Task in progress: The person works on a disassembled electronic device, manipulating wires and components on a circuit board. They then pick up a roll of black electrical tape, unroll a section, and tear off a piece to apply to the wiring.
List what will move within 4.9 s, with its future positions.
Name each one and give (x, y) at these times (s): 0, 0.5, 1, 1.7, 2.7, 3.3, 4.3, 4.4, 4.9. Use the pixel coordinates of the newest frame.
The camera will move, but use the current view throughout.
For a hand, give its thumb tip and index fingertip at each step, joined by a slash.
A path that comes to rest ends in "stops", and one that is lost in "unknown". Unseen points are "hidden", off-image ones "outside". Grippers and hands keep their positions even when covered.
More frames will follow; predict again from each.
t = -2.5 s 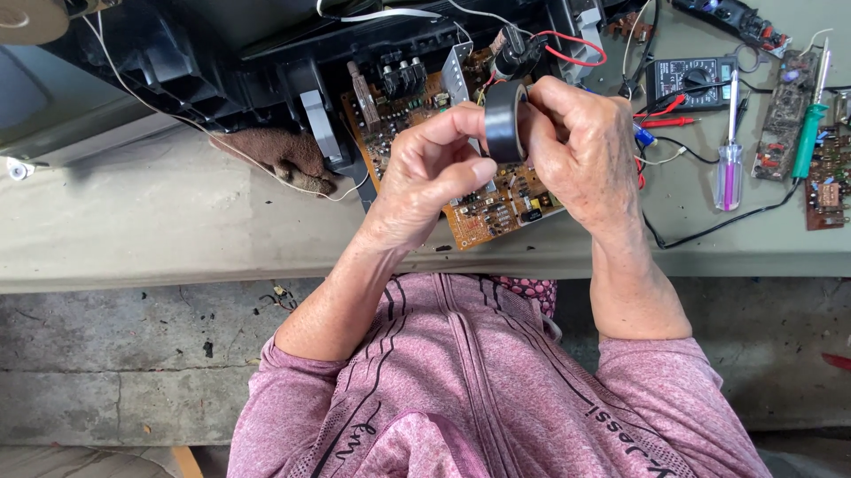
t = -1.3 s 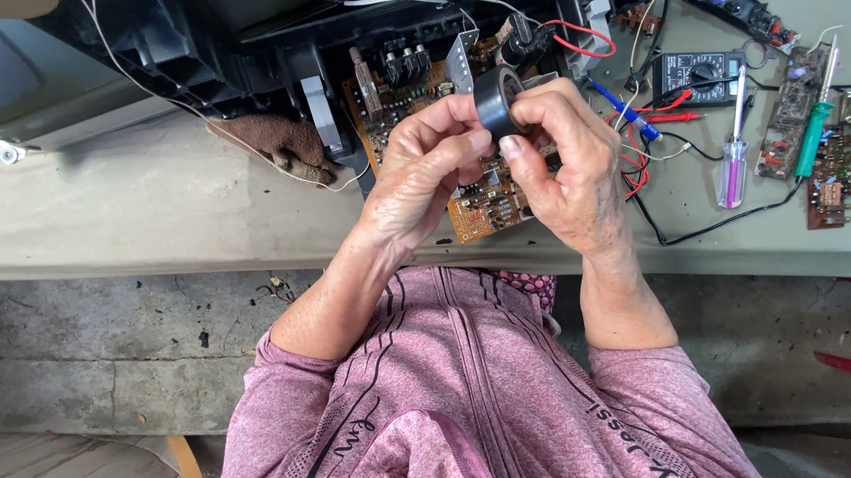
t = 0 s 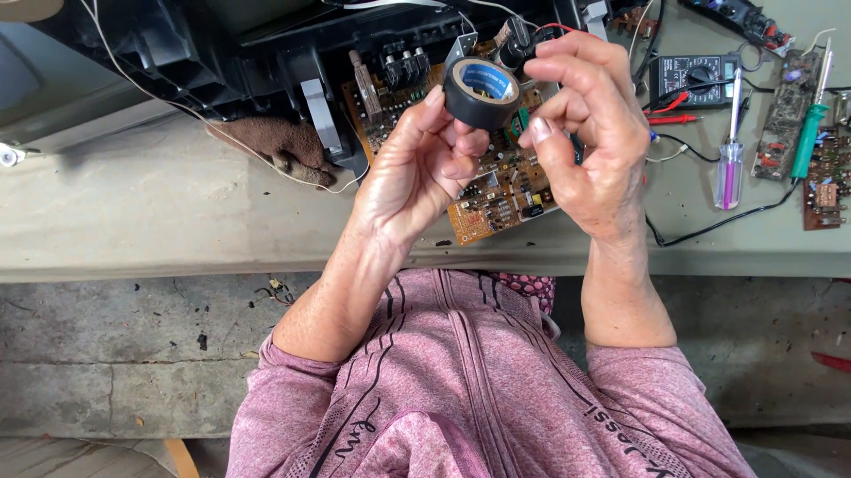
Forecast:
roll of black electrical tape: (481, 93) (463, 119) (473, 110) (472, 110) (474, 146) (462, 129) (472, 131) (472, 132) (485, 132)
left hand: (438, 95)/(448, 109) (425, 92)/(482, 127) (450, 118)/(501, 118) (453, 124)/(497, 120) (460, 122)/(501, 104) (474, 109)/(500, 92) (468, 111)/(502, 82) (468, 114)/(495, 79) (471, 120)/(482, 79)
right hand: (545, 114)/(530, 75) (481, 143)/(475, 96) (494, 116)/(487, 66) (501, 112)/(494, 63) (464, 190)/(500, 115) (467, 173)/(481, 143) (478, 176)/(480, 151) (478, 174)/(478, 154) (485, 173)/(484, 156)

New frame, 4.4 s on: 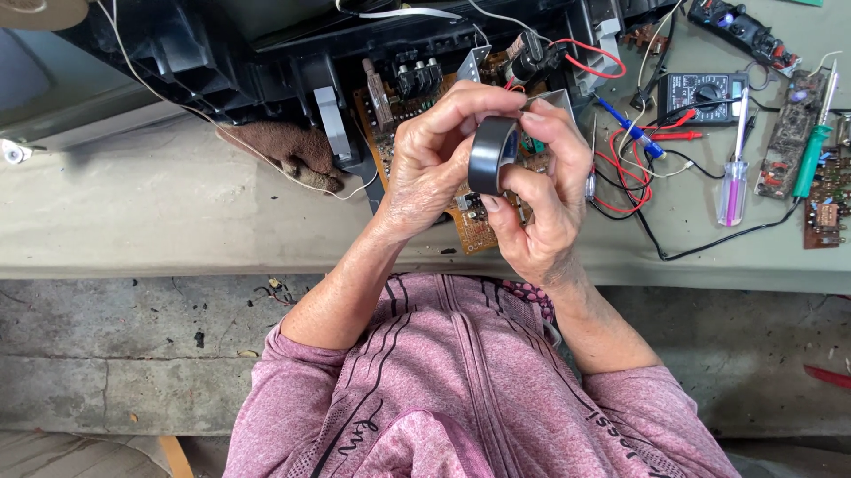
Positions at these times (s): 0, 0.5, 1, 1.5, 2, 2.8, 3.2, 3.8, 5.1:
roll of black electrical tape: (492, 155) (504, 155) (506, 154) (494, 155) (507, 189) (486, 181) (481, 188) stops
left hand: (491, 140)/(517, 104) (492, 144)/(503, 102) (485, 183)/(487, 176) (487, 187)/(480, 179) (495, 235)/(495, 202) (456, 183)/(466, 150) (454, 194)/(458, 159) (461, 192)/(468, 173) (456, 192)/(476, 165)
right hand: (496, 197)/(496, 175) (503, 196)/(500, 177) (492, 187)/(492, 172) (481, 186)/(492, 186) (521, 159)/(516, 145) (488, 200)/(508, 167) (499, 204)/(498, 169) (502, 206)/(501, 175) (479, 198)/(482, 175)

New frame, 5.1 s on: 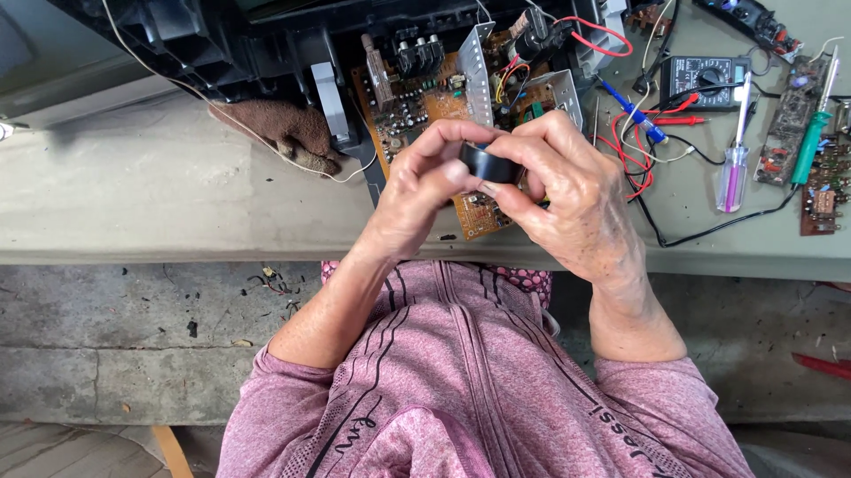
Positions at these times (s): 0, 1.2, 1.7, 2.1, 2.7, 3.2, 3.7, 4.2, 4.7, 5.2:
roll of black electrical tape: (489, 163) (475, 159) (483, 145) (481, 148) (484, 158) (486, 155) (491, 130) (489, 112) (505, 131) (507, 132)
left hand: (464, 166)/(484, 139) (442, 155)/(481, 123) (479, 157)/(480, 107) (477, 170)/(477, 102) (474, 178)/(483, 121) (471, 175)/(482, 116) (463, 150)/(450, 87) (470, 147)/(473, 129) (481, 162)/(488, 147) (482, 153)/(496, 150)
right hand: (487, 174)/(491, 149) (495, 172)/(485, 143) (501, 158)/(501, 133) (503, 169)/(500, 154) (501, 171)/(513, 160) (499, 170)/(508, 156) (481, 159)/(513, 138) (487, 164)/(493, 126) (512, 156)/(502, 88) (510, 154)/(512, 94)

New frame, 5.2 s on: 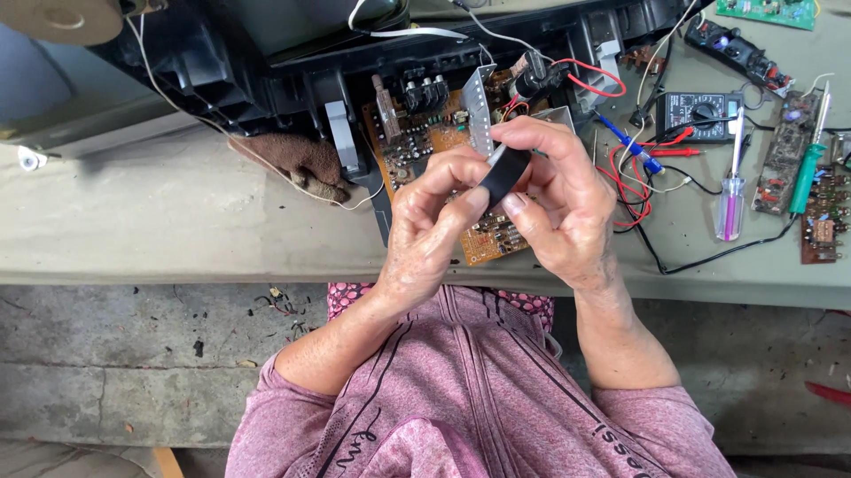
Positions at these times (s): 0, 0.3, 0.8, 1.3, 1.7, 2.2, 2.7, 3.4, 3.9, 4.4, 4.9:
roll of black electrical tape: (504, 175) (499, 182) (507, 175) (507, 181) (500, 189) (498, 196) (503, 192) (509, 185) (512, 185) (532, 176) (504, 158)
left hand: (480, 194)/(494, 192) (479, 202)/(490, 196) (484, 204)/(503, 181) (489, 215)/(501, 179) (489, 213)/(498, 192) (477, 219)/(499, 196) (480, 210)/(507, 197) (490, 198)/(513, 190) (490, 207)/(516, 194) (517, 208)/(527, 185) (508, 198)/(503, 176)
right hand: (507, 195)/(508, 142) (507, 199)/(506, 147) (522, 184)/(518, 137) (526, 181)/(512, 141) (514, 198)/(507, 157) (508, 204)/(503, 167) (513, 198)/(506, 163) (516, 189)/(508, 160) (522, 188)/(514, 157) (551, 168)/(529, 139) (540, 185)/(540, 174)

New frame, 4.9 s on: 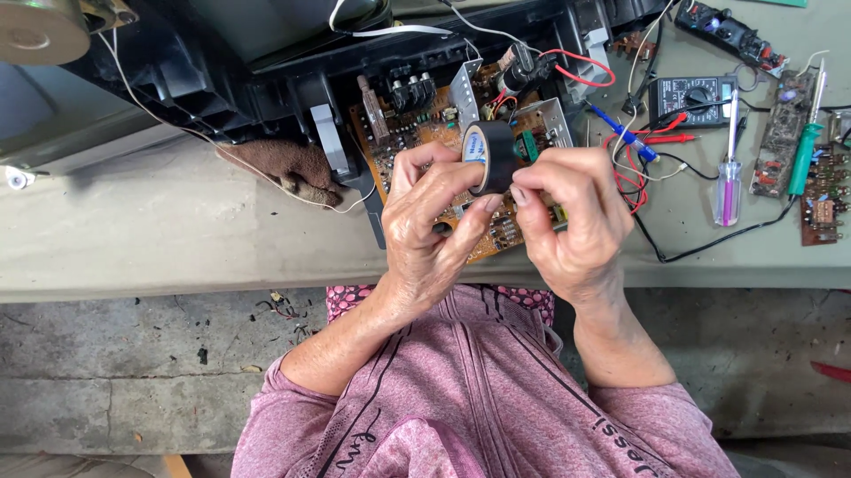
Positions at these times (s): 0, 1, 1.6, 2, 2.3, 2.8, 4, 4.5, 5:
roll of black electrical tape: (488, 158) (496, 164) (468, 155) (469, 160) (469, 166) (473, 178) (476, 187) (466, 190) (464, 194)
left hand: (494, 199)/(488, 177) (484, 205)/(484, 125) (476, 184)/(457, 163) (487, 188)/(463, 175) (486, 194)/(463, 185) (491, 205)/(467, 196) (494, 217)/(474, 200) (497, 203)/(472, 191) (503, 209)/(469, 196)
right hand: (525, 184)/(525, 173) (514, 185)/(508, 166) (505, 168)/(506, 153) (502, 166)/(508, 164) (502, 174)/(504, 165) (501, 180)/(507, 174) (513, 171)/(494, 148) (510, 162)/(502, 181) (503, 174)/(503, 186)

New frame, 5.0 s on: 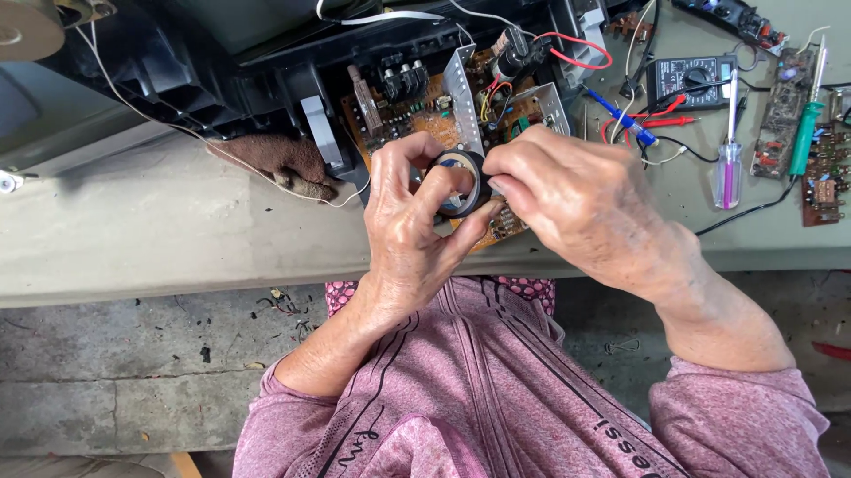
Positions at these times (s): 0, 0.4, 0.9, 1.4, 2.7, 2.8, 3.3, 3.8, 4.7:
roll of black electrical tape: (457, 183) (460, 188) (458, 191) (467, 198) (466, 188) (466, 186) (464, 222) (461, 233) (428, 132)
left hand: (497, 198)/(463, 185) (493, 197)/(468, 189) (494, 197)/(467, 189) (504, 220)/(472, 201) (496, 212)/(466, 202) (497, 211)/(466, 198) (479, 252)/(458, 242) (457, 250)/(441, 254) (440, 149)/(436, 97)
right hand: (496, 162)/(497, 174) (507, 154)/(508, 182) (502, 157)/(509, 184) (521, 167)/(515, 184) (534, 143)/(512, 154) (507, 179)/(501, 159) (509, 196)/(505, 192) (501, 204)/(495, 200) (456, 108)/(454, 107)

